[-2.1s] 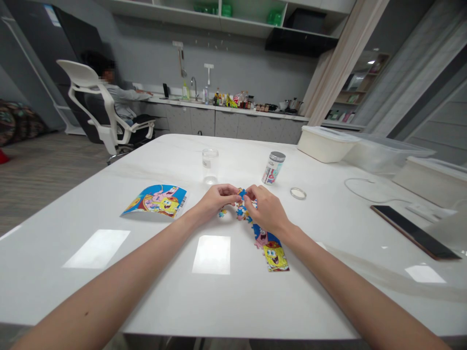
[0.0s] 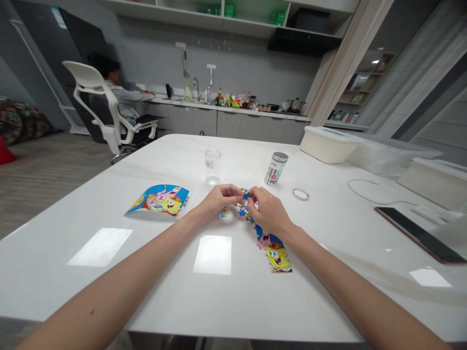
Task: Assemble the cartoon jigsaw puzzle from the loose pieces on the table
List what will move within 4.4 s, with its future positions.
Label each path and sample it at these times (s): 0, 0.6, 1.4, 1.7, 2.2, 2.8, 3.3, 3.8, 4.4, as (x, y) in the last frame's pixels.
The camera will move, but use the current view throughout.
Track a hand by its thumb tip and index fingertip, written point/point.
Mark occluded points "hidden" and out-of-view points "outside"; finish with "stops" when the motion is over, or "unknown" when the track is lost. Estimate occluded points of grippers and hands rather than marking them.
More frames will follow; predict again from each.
left hand: (246, 201)/(242, 197) (246, 201)/(241, 197) (245, 198)/(241, 196) (246, 197)/(242, 193) (244, 198)/(241, 194) (236, 201)/(239, 202) (231, 203)/(235, 200) (232, 202)/(236, 199) (212, 204)/(216, 202)
right hand: (249, 199)/(247, 201) (248, 200)/(247, 202) (246, 201)/(248, 202) (246, 198)/(245, 204) (259, 189)/(257, 196) (263, 192)/(261, 198) (269, 192)/(268, 201) (272, 196)/(267, 196) (270, 197)/(268, 198)

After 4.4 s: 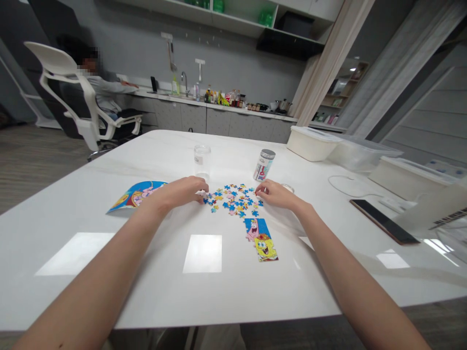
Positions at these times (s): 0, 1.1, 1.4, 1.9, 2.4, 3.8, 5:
left hand: (202, 200)/(206, 199) (215, 209)/(212, 206) (223, 207)/(228, 207) (219, 205)/(224, 209) (207, 194)/(215, 187) (215, 194)/(218, 199) (219, 200)/(222, 203)
right hand: (259, 193)/(256, 194) (258, 198)/(254, 195) (257, 198)/(252, 195) (257, 198)/(253, 195) (257, 199)/(252, 195) (257, 194)/(251, 193) (250, 194)/(247, 192)

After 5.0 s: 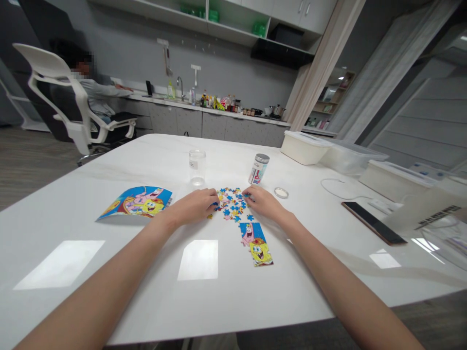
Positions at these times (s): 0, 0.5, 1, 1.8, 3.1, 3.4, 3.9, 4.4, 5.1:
left hand: (213, 205)/(217, 208) (214, 205)/(220, 205) (214, 205)/(220, 204) (214, 205)/(220, 205) (212, 204)/(219, 202) (211, 205)/(221, 203) (213, 204)/(221, 203) (211, 205)/(221, 202) (231, 199)/(226, 195)
right hand: (245, 198)/(242, 196) (247, 198)/(242, 194) (250, 196)/(245, 195) (250, 194)/(246, 197) (254, 197)/(248, 196) (255, 198)/(248, 195) (252, 199)/(247, 196) (251, 197)/(244, 197) (230, 202)/(233, 195)

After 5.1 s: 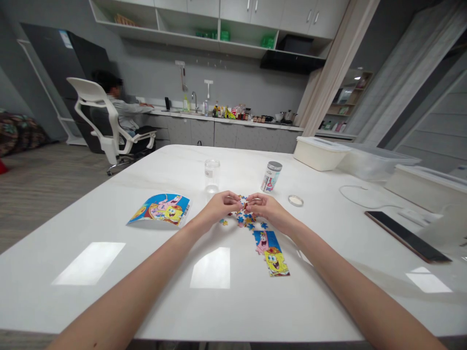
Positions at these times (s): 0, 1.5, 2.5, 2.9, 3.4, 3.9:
small red joined puzzle pieces: (244, 204) (243, 205) (245, 208) (244, 208) (242, 212) (231, 232)
left hand: (246, 207)/(240, 203) (246, 207)/(238, 202) (246, 216)/(242, 209) (244, 213)/(241, 206) (243, 215)/(239, 207) (235, 220)/(234, 212)
right hand: (245, 210)/(247, 202) (245, 208)/(247, 204) (245, 207)/(245, 207) (246, 208)/(246, 207) (249, 201)/(249, 203) (267, 199)/(264, 202)

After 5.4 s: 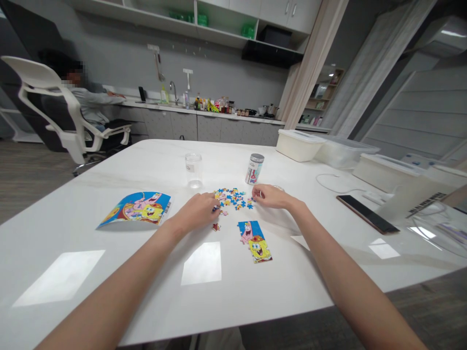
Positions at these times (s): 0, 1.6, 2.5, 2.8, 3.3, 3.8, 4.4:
right hand: (256, 200)/(254, 200) (248, 205)/(245, 202) (250, 204)/(248, 204) (249, 204)/(245, 203) (249, 201)/(252, 202) (246, 205)/(247, 205) (249, 204)/(248, 204)

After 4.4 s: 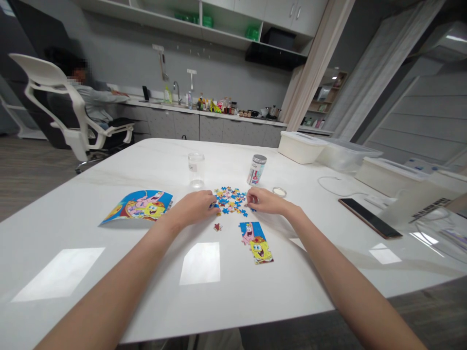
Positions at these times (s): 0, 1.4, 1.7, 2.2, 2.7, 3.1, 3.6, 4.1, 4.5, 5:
yellow and pink puzzle piece: hidden (232, 192) (232, 193) (231, 194) (226, 194) (222, 196) (215, 195) (213, 199) (204, 205) (204, 205)
left hand: (216, 208)/(211, 211) (233, 198)/(235, 193) (232, 200)/(229, 196) (231, 199)/(227, 201) (226, 197)/(224, 199) (223, 204)/(221, 205) (212, 197)/(215, 201) (215, 201)/(216, 200) (195, 199)/(199, 194) (199, 208)/(199, 202)
right hand: (250, 205)/(249, 205) (233, 199)/(236, 197) (235, 197)/(236, 193) (233, 199)/(235, 195) (240, 192)/(242, 188) (241, 194)/(243, 189) (238, 196)/(241, 192) stops

